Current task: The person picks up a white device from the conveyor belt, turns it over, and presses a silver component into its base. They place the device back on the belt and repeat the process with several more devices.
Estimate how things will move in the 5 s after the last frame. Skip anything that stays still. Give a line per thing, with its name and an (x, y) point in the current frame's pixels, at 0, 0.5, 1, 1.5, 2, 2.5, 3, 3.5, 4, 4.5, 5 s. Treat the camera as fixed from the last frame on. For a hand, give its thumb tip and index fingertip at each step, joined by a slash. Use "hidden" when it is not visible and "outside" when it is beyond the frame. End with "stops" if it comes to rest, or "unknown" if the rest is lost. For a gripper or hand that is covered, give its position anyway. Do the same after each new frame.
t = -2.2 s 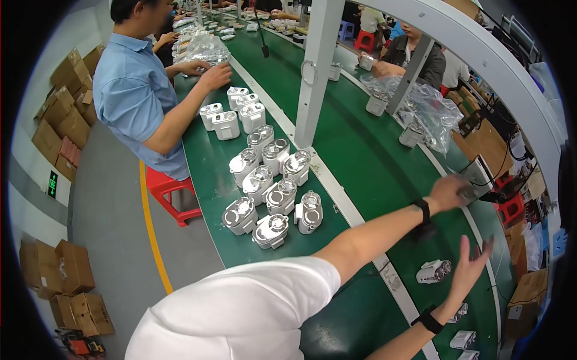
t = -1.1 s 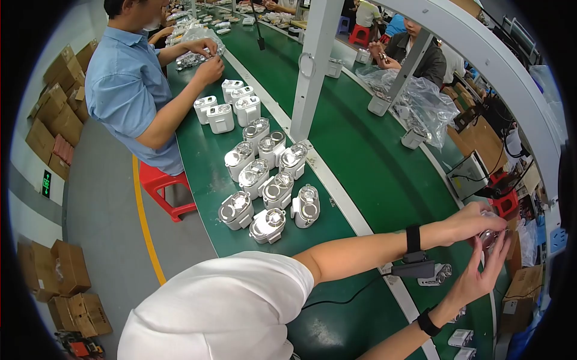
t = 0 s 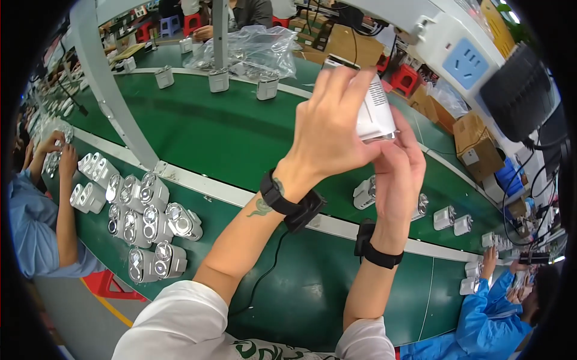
white device with silver cap: (371, 110) (361, 107) (339, 131) (327, 182) (346, 201) stops
white device with silver cap: (267, 88) (267, 88) (267, 88) (282, 86) (298, 87) (392, 123) (378, 126) (375, 126) (370, 114) (364, 108) (368, 112)
left hand: (378, 131)/(372, 71) (376, 138)/(377, 72) (370, 127)/(350, 117) (291, 94)/(274, 76) (303, 88)/(293, 81) (384, 134)/(380, 104) (375, 108)/(366, 109) (378, 112)/(367, 109) (385, 120)/(364, 101) (371, 135)/(357, 69) (372, 135)/(375, 75)
right hand: (389, 139)/(387, 108) (384, 143)/(388, 110) (347, 142)/(380, 105) (330, 190)/(335, 164) (336, 163)/(350, 124) (395, 128)/(414, 119) (377, 130)/(387, 110) (385, 129)/(389, 115) (399, 128)/(399, 113) (375, 131)/(378, 106) (376, 143)/(384, 109)

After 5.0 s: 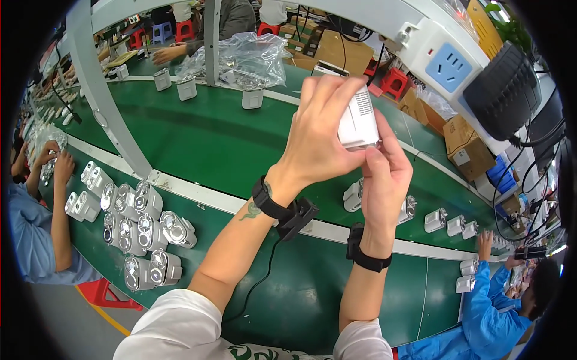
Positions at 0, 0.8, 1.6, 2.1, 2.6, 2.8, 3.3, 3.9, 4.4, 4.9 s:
white device with silver cap: (358, 117) (340, 141) (341, 190) stops
white device with silver cap: (252, 97) (252, 97) (293, 99) (365, 134) (344, 123) (336, 119) (359, 112) (364, 112) (355, 109) (348, 104)
left hand: (363, 139)/(365, 81) (357, 134)/(340, 120) (314, 104)/(307, 92) (364, 149)/(364, 106) (376, 120)/(360, 106) (374, 111)/(360, 96) (373, 140)/(367, 69) (368, 152)/(371, 70) (371, 139)/(360, 72) (371, 127)/(355, 72)
right hand: (367, 147)/(374, 113) (326, 146)/(357, 111) (345, 139)/(369, 118) (375, 131)/(397, 119) (358, 143)/(373, 129) (355, 141)/(371, 124) (371, 145)/(381, 109) (378, 143)/(393, 110) (381, 139)/(397, 122) (367, 138)/(395, 116)

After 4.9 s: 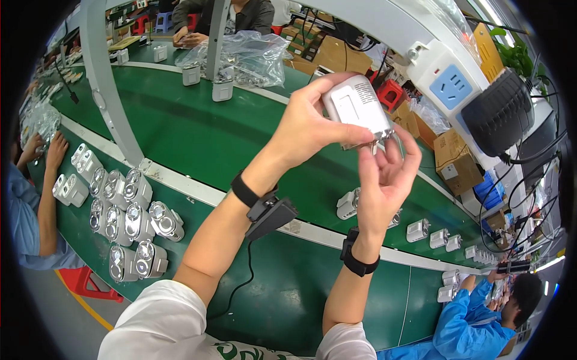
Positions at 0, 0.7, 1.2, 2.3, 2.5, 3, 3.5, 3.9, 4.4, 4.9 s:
white device with silver cap: (358, 112) (313, 192) (339, 200) stops
white device with silver cap: (223, 89) (221, 76) (336, 114) (373, 124) (361, 113) (371, 119) (375, 117) (376, 114) (360, 149) (319, 191)
left hand: (372, 136)/(361, 82) (230, 83)/(216, 71) (342, 125)/(345, 111) (394, 126)/(376, 104) (385, 124)/(356, 84) (384, 150)/(372, 82) (380, 157)/(373, 82) (389, 146)/(379, 79) (349, 147)/(329, 120) (419, 283)/(415, 264)
right hand: (366, 146)/(395, 127) (312, 198)/(325, 164) (360, 139)/(382, 125) (351, 152)/(387, 134) (356, 152)/(390, 127) (381, 153)/(394, 120) (393, 150)/(405, 130) (391, 154)/(411, 136) (349, 155)/(374, 135) (247, 197)/(252, 134)

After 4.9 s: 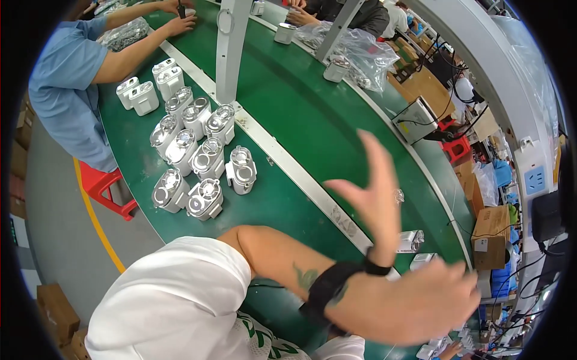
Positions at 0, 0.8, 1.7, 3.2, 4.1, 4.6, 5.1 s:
white device with silver cap: (241, 170) (426, 161) (453, 160) (459, 165) (460, 176) (453, 154) (449, 139)
left hand: (442, 317)/(448, 299) (444, 168)/(433, 115) (458, 200)/(473, 133) (455, 187)/(503, 147) (454, 187)/(502, 153) (459, 178)/(498, 134) (462, 176)/(492, 112)
right hand: (331, 184)/(365, 132) (399, 169)/(456, 170) (425, 174)/(476, 188) (463, 208)/(477, 177) (465, 206)/(476, 179) (468, 201)/(486, 175) (470, 204)/(469, 193)

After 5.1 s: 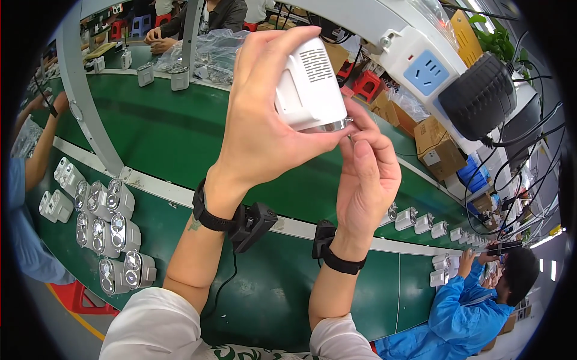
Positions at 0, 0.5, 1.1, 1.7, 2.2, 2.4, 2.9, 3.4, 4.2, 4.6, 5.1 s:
white device with silver cap: (311, 88) (319, 107) (335, 132) (333, 130) (349, 139) (356, 146) (348, 152) (350, 153) (371, 164) (364, 131) (371, 134)
left hand: (335, 119)/(319, 29) (335, 98)/(334, 69) (311, 75)/(359, 106) (315, 76)/(358, 109) (328, 109)/(367, 101) (335, 176)/(367, 100) (318, 193)/(364, 98) (311, 193)/(359, 95) (346, 206)/(386, 96) (347, 175)/(354, 75) (365, 188)/(354, 67)
right hand: (360, 143)/(354, 132) (367, 146)/(364, 131) (356, 147)/(360, 134) (390, 151)/(378, 137) (324, 157)/(377, 106) (332, 168)/(400, 111) (330, 180)/(395, 109) (327, 182)/(405, 106) (329, 187)/(409, 125) (357, 165)/(413, 115) (363, 172)/(377, 123)

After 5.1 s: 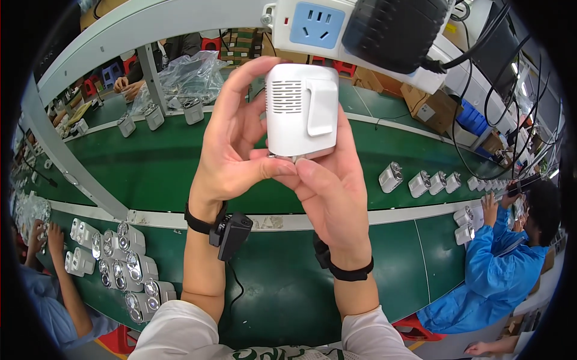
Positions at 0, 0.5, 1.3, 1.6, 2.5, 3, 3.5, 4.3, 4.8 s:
white device with silver cap: (302, 112) (300, 124) (350, 115) (357, 120) (305, 147) (362, 178) (353, 168) (376, 175) (376, 175)
white device with silver cap: (272, 103) (272, 103) (272, 103) (272, 103) (272, 103) (272, 103) (289, 109) (332, 111) (316, 117)
left hand: (301, 171)/(263, 55) (304, 217)/(270, 53) (289, 141)/(268, 60) (282, 134)/(261, 65) (289, 124)/(296, 134) (292, 118)/(275, 100) (287, 106)/(283, 96) (314, 119)/(310, 97) (291, 106)/(310, 102)
right hand: (303, 154)/(319, 98) (308, 173)/(322, 107) (299, 149)/(326, 92) (305, 153)/(329, 92) (289, 154)/(305, 134) (351, 176)/(366, 168) (331, 167)/(359, 155) (335, 115)/(349, 106) (319, 126)/(327, 117)

